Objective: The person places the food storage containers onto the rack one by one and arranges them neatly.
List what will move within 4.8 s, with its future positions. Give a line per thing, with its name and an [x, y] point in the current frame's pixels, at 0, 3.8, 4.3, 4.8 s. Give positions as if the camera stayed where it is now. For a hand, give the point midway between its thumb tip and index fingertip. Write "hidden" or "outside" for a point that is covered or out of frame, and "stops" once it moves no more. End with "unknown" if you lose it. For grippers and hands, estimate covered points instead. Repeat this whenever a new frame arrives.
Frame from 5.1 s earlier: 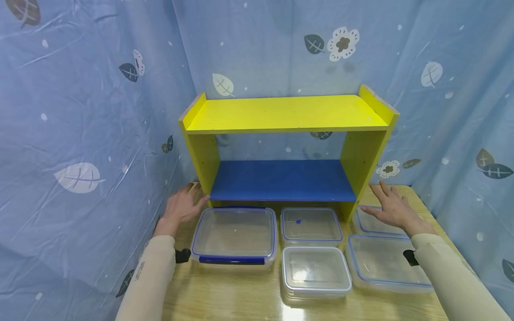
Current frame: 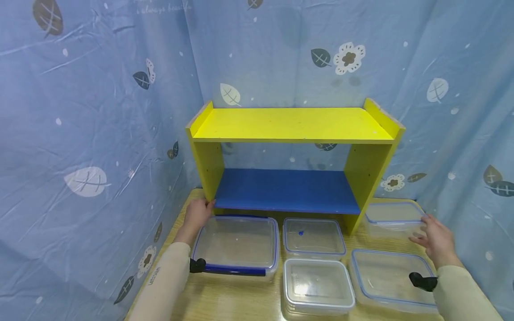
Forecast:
small clear container with light blue lid rim: [394, 218] hidden hidden [435, 111]

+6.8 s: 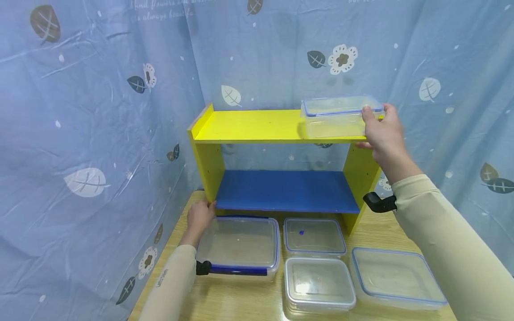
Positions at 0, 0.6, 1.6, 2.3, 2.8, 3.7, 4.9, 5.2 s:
small clear container with light blue lid rim: [341, 117] [338, 118] [296, 117] [267, 116] [255, 114] [232, 114] stops
right hand: [378, 101] [361, 117] [312, 124] [282, 126] [268, 123] [245, 123] [294, 128] [307, 136]

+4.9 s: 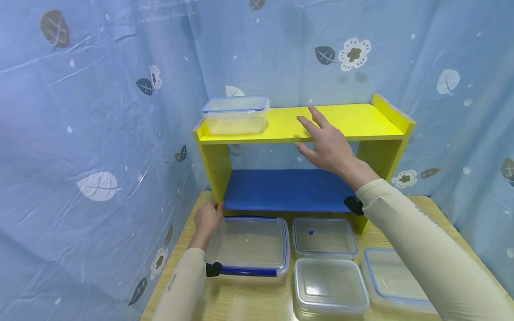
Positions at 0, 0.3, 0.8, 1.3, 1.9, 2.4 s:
right hand: [298, 131] [312, 140] [360, 147] [376, 164] [376, 202] [391, 230]

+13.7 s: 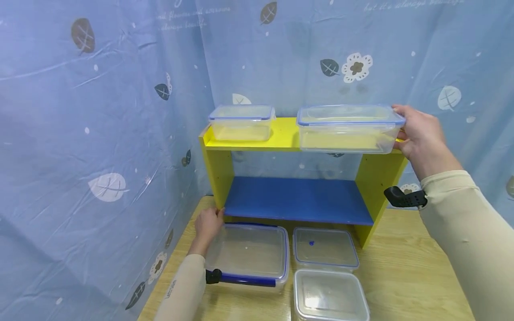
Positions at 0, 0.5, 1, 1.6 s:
large clear container with light blue lid rim: [345, 130] [342, 126] [340, 125] [334, 123]

